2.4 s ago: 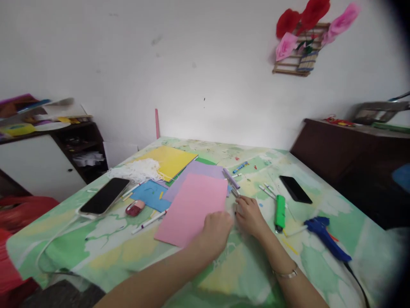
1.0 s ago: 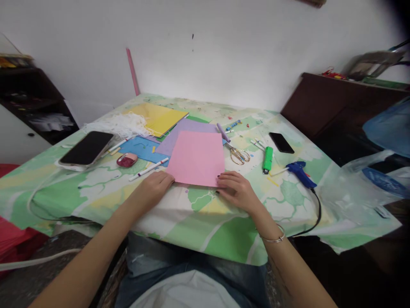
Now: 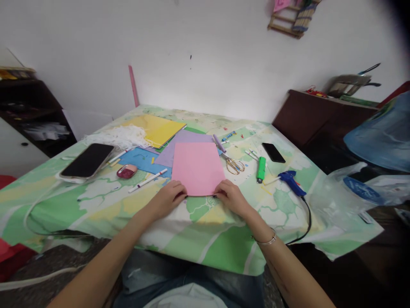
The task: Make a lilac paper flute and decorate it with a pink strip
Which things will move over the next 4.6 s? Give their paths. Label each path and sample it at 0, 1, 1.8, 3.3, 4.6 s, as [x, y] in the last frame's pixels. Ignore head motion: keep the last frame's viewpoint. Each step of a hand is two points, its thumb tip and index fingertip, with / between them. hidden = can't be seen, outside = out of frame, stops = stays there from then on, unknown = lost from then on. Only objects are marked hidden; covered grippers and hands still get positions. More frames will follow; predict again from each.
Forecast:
left hand: [186, 194]/[186, 197] [182, 193]/[181, 197] [200, 194]/[199, 197] [179, 195]/[175, 199] [174, 196]/[171, 198]
right hand: [218, 192]/[215, 195] [216, 192]/[217, 193] [205, 194]/[203, 196] [220, 192]/[222, 194] [218, 193]/[222, 194]

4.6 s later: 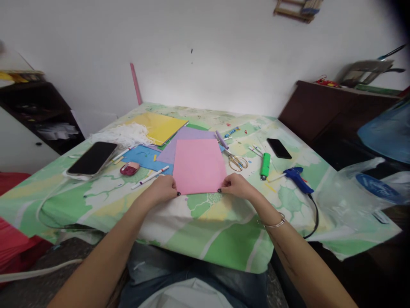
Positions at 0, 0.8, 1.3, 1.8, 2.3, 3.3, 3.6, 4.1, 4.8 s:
left hand: [175, 193]/[173, 195] [174, 189]/[177, 187] [199, 190]/[198, 191] [191, 191]/[190, 193] [190, 195]/[193, 195] [185, 193]/[185, 195] [179, 193]/[179, 195] [174, 192]/[174, 195] [170, 195]/[172, 196]
right hand: [220, 190]/[224, 192] [220, 191]/[223, 189] [221, 191]/[223, 188] [222, 191]/[224, 190] [225, 192]/[224, 192] [199, 193]/[197, 193] stops

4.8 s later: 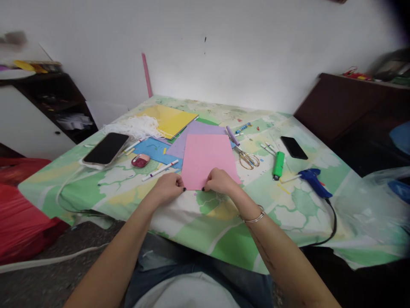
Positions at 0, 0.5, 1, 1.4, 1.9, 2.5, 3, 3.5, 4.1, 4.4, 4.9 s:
left hand: [179, 189]/[181, 191] [170, 188]/[170, 185] [197, 184]/[189, 167] [183, 183]/[183, 167] [202, 200]/[207, 193] [208, 205]/[211, 191] [210, 206]/[209, 191] [215, 207]/[216, 190] [220, 207]/[222, 191] stops
right hand: [205, 190]/[209, 188] [205, 190]/[208, 187] [205, 189]/[208, 185] [205, 190]/[208, 186] [208, 189]/[209, 187] [217, 189]/[219, 190] [219, 189]/[220, 190] [223, 189]/[226, 190] [234, 189]/[231, 189] [236, 188]/[234, 190] [239, 186]/[238, 190]

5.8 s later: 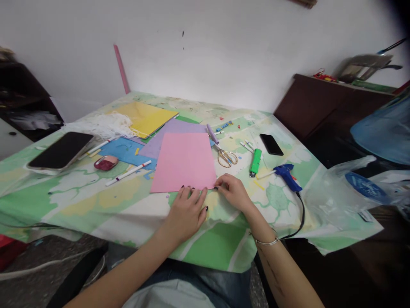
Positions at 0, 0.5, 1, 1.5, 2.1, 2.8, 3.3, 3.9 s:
left hand: [205, 208]/[208, 189] [206, 207]/[209, 189] [210, 206]/[214, 189] [213, 210]/[213, 190] [210, 214]/[208, 190] [166, 211]/[170, 189] [148, 211]/[146, 193] [174, 221]/[178, 196]
right hand: [218, 187]/[216, 187] [218, 188]/[217, 190] [223, 188]/[224, 189] [213, 184]/[221, 186] [212, 187]/[221, 186] [212, 188]/[223, 188] [212, 187]/[221, 187] [177, 211]/[181, 187]

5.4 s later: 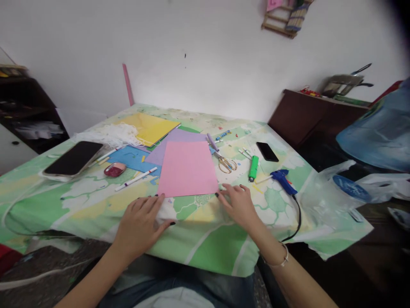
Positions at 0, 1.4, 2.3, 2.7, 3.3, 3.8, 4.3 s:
green utility knife: [253, 168] [252, 167] [223, 218] [218, 217] [232, 243] [263, 200] [263, 205]
left hand: [170, 219]/[167, 196] [179, 186]/[178, 175] [210, 204]/[209, 200] [214, 207]/[217, 204] [232, 229]/[229, 239] [201, 191]/[203, 189] [204, 192]/[205, 197]
right hand: [219, 194]/[221, 186] [252, 166]/[246, 163] [233, 249]/[224, 206] [222, 236]/[220, 217] [232, 231]/[219, 241] [265, 209]/[262, 198] [267, 214]/[264, 206]

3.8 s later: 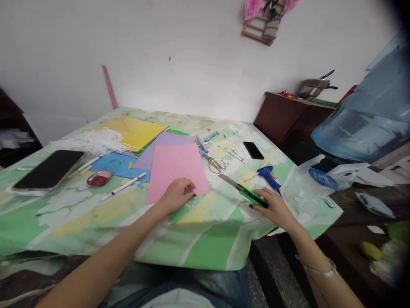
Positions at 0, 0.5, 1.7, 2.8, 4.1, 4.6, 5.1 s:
pink paper sheet: [177, 171] [181, 171] [186, 175] [187, 175] hidden [186, 175] hidden
green utility knife: [251, 196] [251, 201] [247, 216] [251, 222] [248, 228] [248, 229] [245, 227]
left hand: [192, 193]/[195, 191] [196, 194]/[197, 198] [208, 209]/[218, 196] [210, 209]/[218, 197] unknown
right hand: [253, 204]/[250, 194] [255, 208]/[252, 202] [254, 221]/[248, 213] [258, 227]/[251, 221] [254, 234]/[249, 228] [254, 235]/[250, 230] [250, 232]/[245, 226]

